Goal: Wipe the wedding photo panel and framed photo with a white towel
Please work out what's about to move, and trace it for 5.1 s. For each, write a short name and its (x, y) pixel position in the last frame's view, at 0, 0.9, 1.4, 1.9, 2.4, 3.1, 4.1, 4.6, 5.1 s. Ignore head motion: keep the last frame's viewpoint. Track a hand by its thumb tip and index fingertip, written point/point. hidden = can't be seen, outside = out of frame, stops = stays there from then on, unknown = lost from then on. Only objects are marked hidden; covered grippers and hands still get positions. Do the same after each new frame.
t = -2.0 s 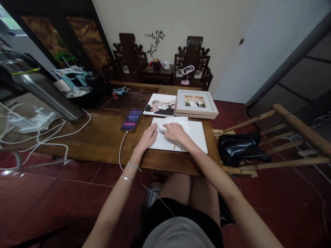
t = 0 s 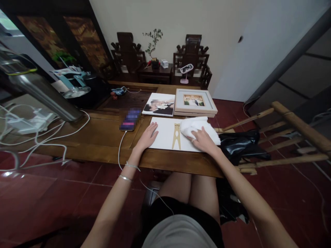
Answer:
white towel: (199, 132) (196, 126) (199, 144) (187, 128) (188, 146) (181, 136) (171, 139) (174, 127) (166, 143)
left hand: (158, 132)/(159, 125) (158, 132)/(159, 125) (158, 131)/(159, 125) (158, 131)/(159, 125) (158, 131)/(158, 125) (157, 131)/(159, 125) (156, 132)/(160, 124) (157, 131)/(159, 125) (151, 124)/(156, 123)
right hand: (191, 138)/(190, 137) (189, 134)/(185, 131) (195, 154)/(194, 156) (180, 138)/(175, 132) (186, 163)/(177, 160) (175, 151)/(169, 147) (164, 152)/(159, 147) (167, 134)/(163, 130) (163, 158)/(159, 157)

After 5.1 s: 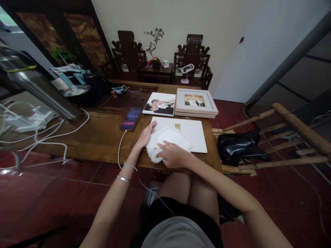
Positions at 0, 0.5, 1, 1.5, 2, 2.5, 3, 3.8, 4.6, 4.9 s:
white towel: (167, 143) (167, 122) (181, 121) (201, 144) (197, 124) (202, 145) (196, 122) (202, 143) (200, 143) (196, 128)
left hand: (152, 124)/(157, 122) (157, 130)/(159, 125) stops
right hand: (163, 158)/(159, 157) (161, 121)/(158, 121) (179, 118)/(176, 119) (200, 161)/(193, 161) (186, 131)/(187, 131) (194, 161)/(193, 163) (186, 126)/(188, 127) (192, 152)/(193, 155) (196, 161)/(189, 159) (188, 137)/(183, 134)

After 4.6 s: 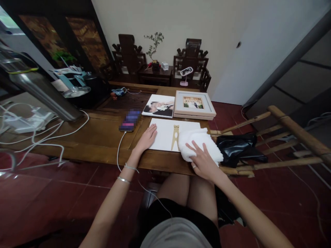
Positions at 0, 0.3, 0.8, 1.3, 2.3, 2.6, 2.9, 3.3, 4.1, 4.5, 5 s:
white towel: (199, 145) (194, 130) (182, 141) (181, 130) (174, 129) (172, 131) (174, 145) (173, 128) (171, 126) (168, 121) (200, 128)
right hand: (194, 163)/(188, 161) (186, 138)/(182, 136) (173, 159)/(171, 155) (174, 140)/(170, 138) (163, 138)/(162, 133) (160, 144)/(160, 139) (164, 161)/(162, 157) (161, 137)/(161, 133) (164, 127)/(161, 129) (163, 118)/(161, 122) (196, 133)/(193, 135)

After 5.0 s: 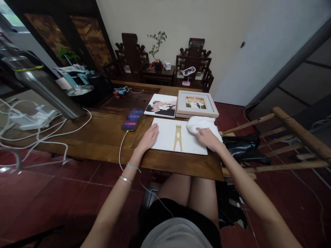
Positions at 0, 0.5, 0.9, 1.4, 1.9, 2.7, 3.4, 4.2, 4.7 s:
white towel: (203, 129) (201, 141) (198, 126) (201, 139) (198, 126) (197, 125) (198, 138) (182, 141) (178, 134)
right hand: (199, 134)/(195, 135) (197, 156)/(191, 156) (191, 137)/(187, 135) (197, 156)/(193, 153) (193, 137)/(188, 133) (192, 132)/(188, 128) (193, 145)/(188, 141) (179, 158)/(171, 152) (170, 145)/(165, 139)

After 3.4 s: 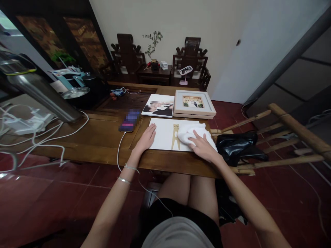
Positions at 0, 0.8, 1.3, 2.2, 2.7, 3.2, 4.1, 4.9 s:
white towel: (196, 136) (180, 141) (176, 133) (167, 130) (172, 131) (182, 135) (200, 142) (197, 133)
left hand: (156, 132)/(158, 126) (156, 132)/(158, 126) (156, 132)/(158, 126) (150, 126)/(154, 122) (155, 129)/(158, 126) stops
right hand: (191, 144)/(186, 140) (177, 157)/(169, 152) (168, 145)/(163, 139) (158, 142)/(155, 136) (167, 138)/(162, 135) unknown

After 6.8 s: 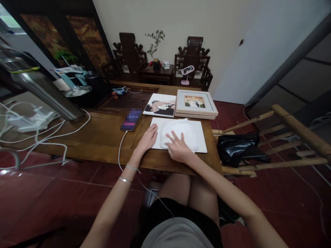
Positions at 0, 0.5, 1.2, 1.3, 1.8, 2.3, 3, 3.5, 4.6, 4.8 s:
white towel: (179, 136) (180, 129) (175, 142) (176, 135) (165, 130) (174, 126) (186, 122) (204, 147) (203, 149) (201, 137)
left hand: (158, 132)/(160, 127) (158, 132)/(160, 127) (157, 132)/(160, 127) (157, 132)/(160, 126) (144, 122)/(152, 120) (157, 131)/(159, 126) stops
right hand: (170, 150)/(165, 145) (172, 136)/(168, 134) (170, 155)/(166, 153) (169, 146)/(166, 143) (157, 144)/(154, 141) (168, 128)/(165, 128) (183, 118)/(181, 120) (201, 160)/(197, 163) (203, 163)/(198, 166) (199, 146)/(196, 150)

